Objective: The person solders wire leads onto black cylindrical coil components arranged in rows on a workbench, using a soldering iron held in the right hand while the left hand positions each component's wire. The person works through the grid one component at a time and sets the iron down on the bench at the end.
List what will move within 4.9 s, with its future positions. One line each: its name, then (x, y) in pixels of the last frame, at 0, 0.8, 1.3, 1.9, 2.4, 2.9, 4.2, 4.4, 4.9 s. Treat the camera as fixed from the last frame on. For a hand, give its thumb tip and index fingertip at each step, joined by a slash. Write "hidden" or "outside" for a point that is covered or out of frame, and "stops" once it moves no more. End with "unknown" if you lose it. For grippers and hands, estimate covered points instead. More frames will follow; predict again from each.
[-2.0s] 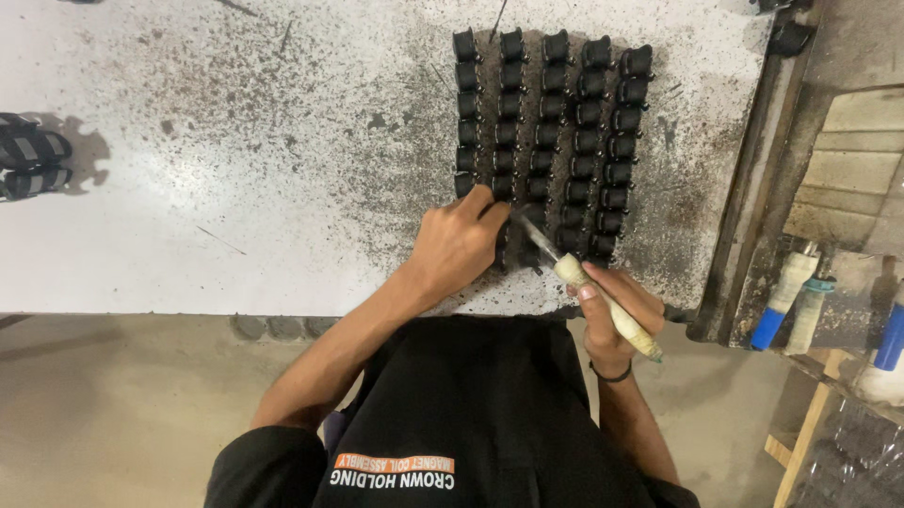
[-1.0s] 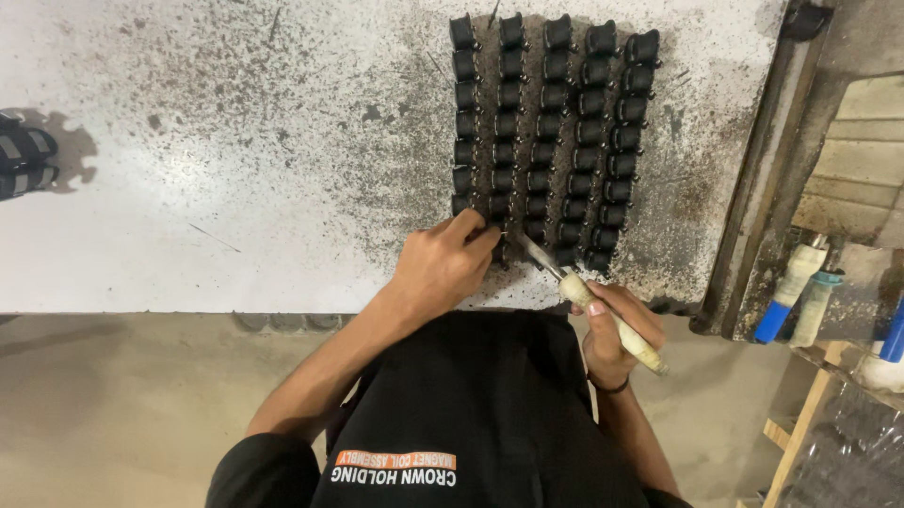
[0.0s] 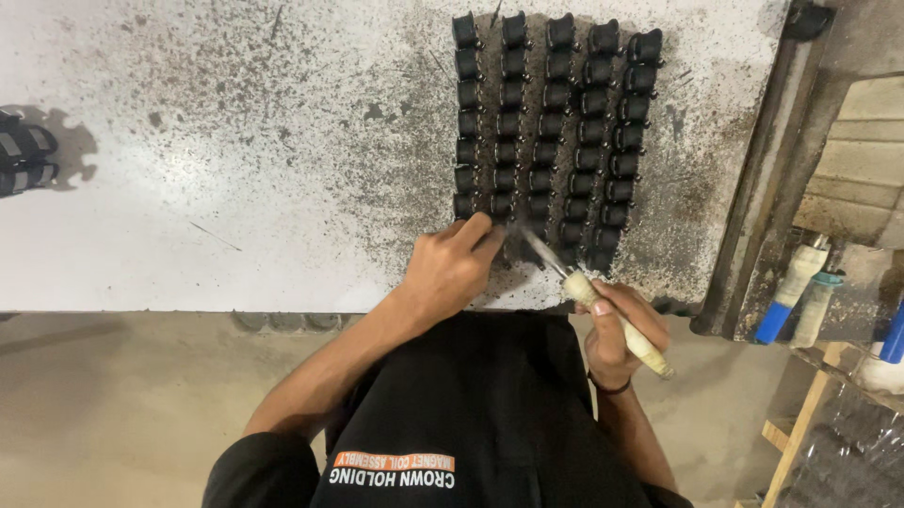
soldering iron with cream handle: (589, 298) (589, 318) (589, 312) (592, 315) (618, 316) (630, 321) (623, 321) (668, 314) (632, 295)
left hand: (481, 254)/(499, 230) (484, 279)/(500, 252) (488, 278)/(499, 254) (484, 285)/(499, 259) (490, 275)/(499, 259) (521, 272)/(550, 246) (535, 261)/(546, 244) (526, 264)/(546, 243) (539, 245)/(552, 221)
right hand: (599, 305)/(596, 286) (602, 321)/(599, 303) (602, 318)/(594, 297) (603, 324)/(603, 304) (644, 324)/(638, 303) (648, 330)/(638, 307) (646, 331)/(636, 308) (687, 325)/(674, 301) (651, 302)/(643, 283)

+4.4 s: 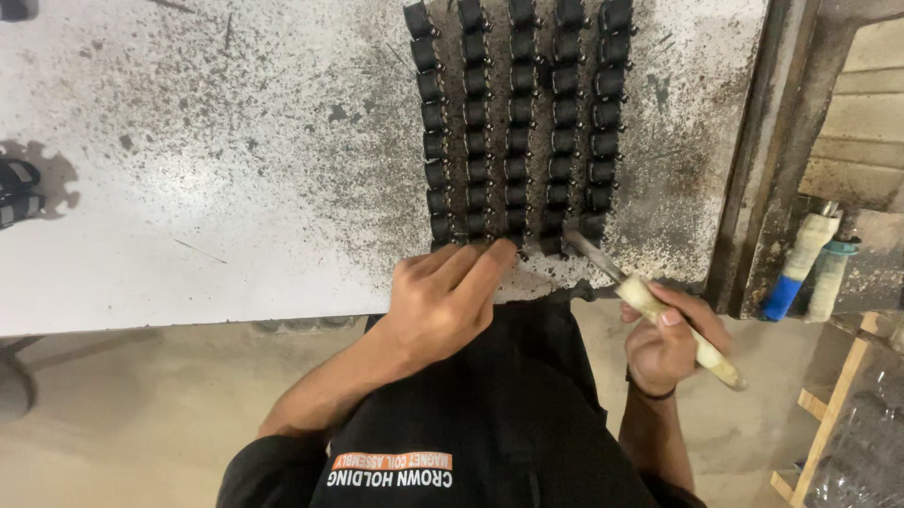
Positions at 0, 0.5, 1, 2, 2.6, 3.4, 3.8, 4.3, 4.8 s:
soldering iron with cream handle: (648, 303) (612, 285) (614, 280) (641, 277) (618, 256) (613, 259) (667, 248) (621, 232) (618, 222)
left hand: (484, 265)/(501, 242) (508, 240)/(518, 214) (508, 246)/(518, 220) (501, 246)/(515, 221) (501, 216)/(516, 191) (504, 210)/(516, 194) (503, 224)/(520, 197) (496, 188)/(520, 157) (504, 193)/(517, 164)
right hand: (668, 314)/(655, 289) (631, 291)/(623, 271) (632, 284)/(621, 266) (671, 285)/(658, 263) (639, 261)/(630, 245) (641, 261)/(630, 245) (691, 258)/(681, 238) (642, 240)/(631, 220) (644, 225)/(629, 209)

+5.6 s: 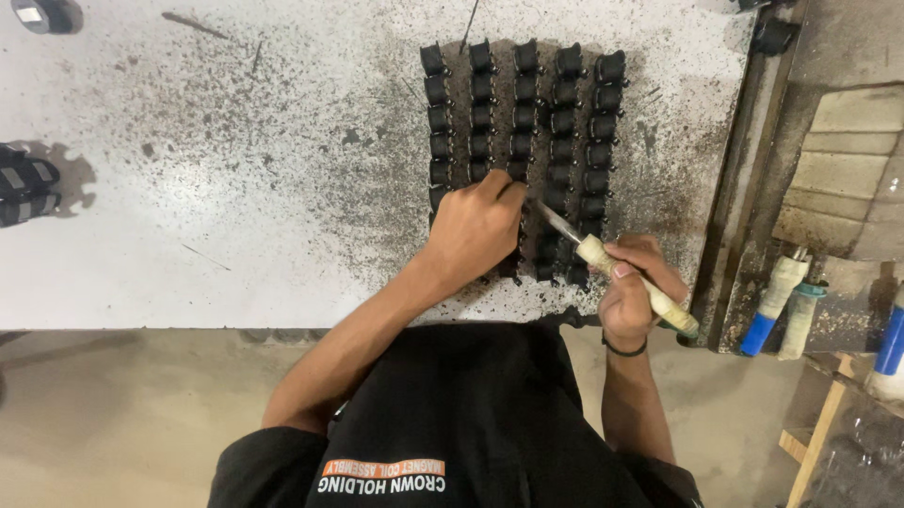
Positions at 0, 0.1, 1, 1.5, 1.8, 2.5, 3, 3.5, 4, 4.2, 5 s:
soldering iron with cream handle: (605, 262) (633, 260) (607, 235) (607, 238) (600, 240) (604, 239) (617, 212) (614, 209) (621, 208) stops
left hand: (512, 206)/(519, 195) (508, 213)/(517, 201) (509, 187)/(521, 168) (510, 188)/(518, 171) (508, 183)/(517, 171) (508, 185)/(515, 175) (509, 152)/(541, 113) (516, 165)/(527, 145) (515, 161)/(522, 153) (516, 162)/(525, 149) (498, 125)/(512, 102)
right hand: (626, 271)/(616, 249) (658, 270)/(646, 249) (630, 240)/(616, 222) (624, 248)/(616, 227) (622, 245)/(612, 228) (627, 243)/(619, 226) (642, 218)/(631, 203) (638, 214)/(627, 198) (640, 214)/(629, 197) (644, 214)/(632, 198) (639, 213)/(643, 196)

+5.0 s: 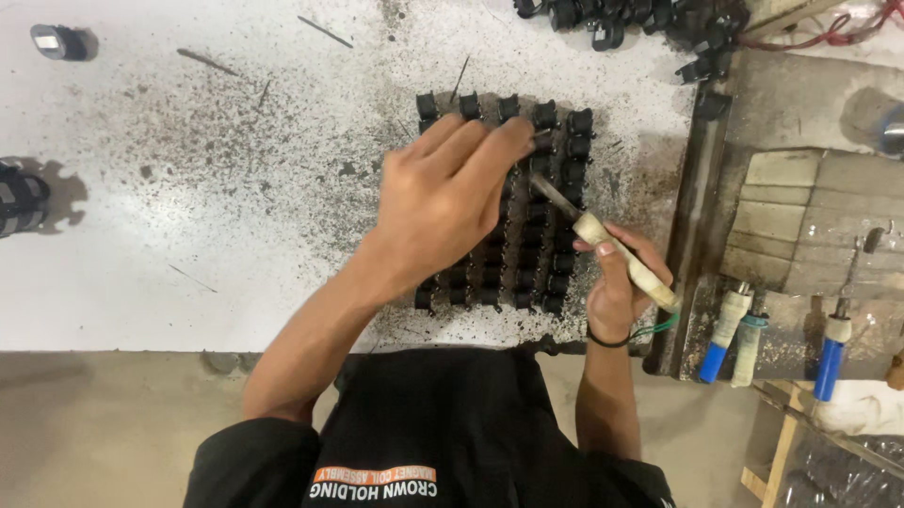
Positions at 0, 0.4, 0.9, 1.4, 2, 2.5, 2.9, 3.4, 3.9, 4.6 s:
soldering iron with cream handle: (599, 238) (580, 228) (562, 232) (577, 238) (592, 224) (588, 222) (590, 218) (596, 217) stops
left hand: (494, 164)/(507, 146) (481, 180)/(493, 172) (473, 186)/(485, 167) (505, 155)/(513, 144) (500, 170)/(516, 158) (502, 168)/(517, 158) (504, 171)/(510, 162) (500, 166)/(509, 160) (503, 167)/(512, 158) (507, 174)/(516, 160)
right hand: (608, 245)/(611, 230) (589, 233)/(589, 220) (561, 231)/(573, 217) (573, 235)/(587, 222) (609, 232)/(605, 214) (609, 231)/(603, 212) (613, 225)/(604, 207) (614, 228)/(608, 210) (626, 225)/(621, 206) (621, 223)/(618, 204)

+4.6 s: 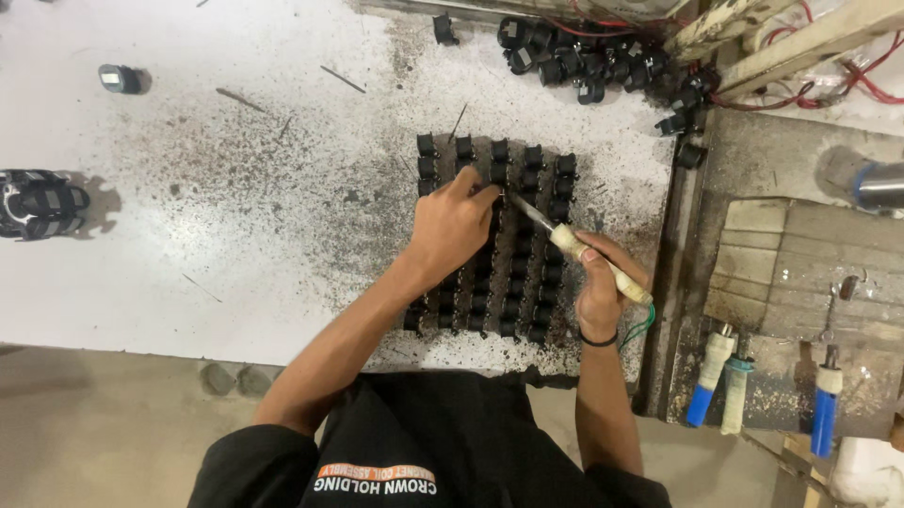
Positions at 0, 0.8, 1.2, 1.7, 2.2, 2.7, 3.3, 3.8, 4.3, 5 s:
soldering iron with cream handle: (572, 244) (573, 230) (568, 224) (574, 223) (577, 227) (586, 206) (575, 198) (580, 197) (583, 202) (634, 206)
left hand: (487, 204)/(495, 192) (483, 173)/(503, 156) (489, 177)/(501, 168) (486, 177)/(495, 174) (502, 172)/(503, 170) (492, 142)/(515, 129) (497, 147)/(498, 152) (505, 147)/(514, 141) (514, 146)/(514, 149) (539, 157)/(557, 150)
right hand: (593, 254)/(589, 236) (590, 232)/(585, 214) (586, 226)/(578, 208) (593, 226)/(586, 208) (601, 224)/(593, 209) (603, 200)/(594, 182) (597, 188)/(584, 170) (602, 187)/(592, 170) (609, 189)/(596, 174) (659, 196)/(649, 182)

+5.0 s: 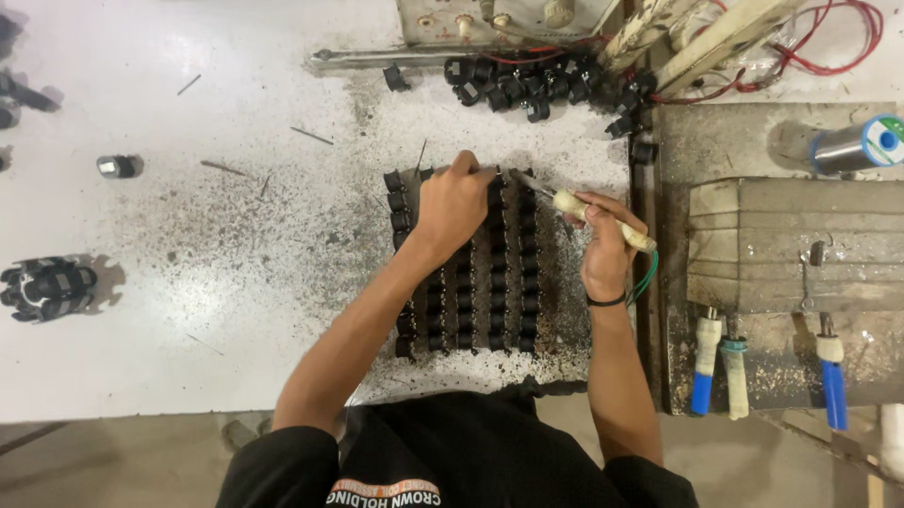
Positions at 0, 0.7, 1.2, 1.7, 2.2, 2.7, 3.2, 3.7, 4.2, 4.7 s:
soldering iron with cream handle: (576, 207) (565, 211) (565, 212) (597, 222) (569, 235) (566, 234) (574, 234) (605, 239) (566, 262) (564, 260)
left hand: (483, 177)/(499, 169) (485, 182)/(484, 179) (488, 175)/(491, 177) (477, 181)/(487, 169) (484, 203)/(493, 195) (486, 203)/(491, 197) (486, 202)/(490, 203) (488, 202)/(485, 201) (482, 230)/(489, 221) (480, 228)/(499, 210)
right hand: (596, 195)/(585, 185) (587, 200)/(573, 188) (589, 200)/(577, 189) (615, 214)/(597, 201) (587, 226)/(575, 212) (585, 224)/(574, 212) (592, 226)/(580, 214) (623, 235)/(609, 224) (589, 259)/(579, 246) (586, 257)/(574, 245)

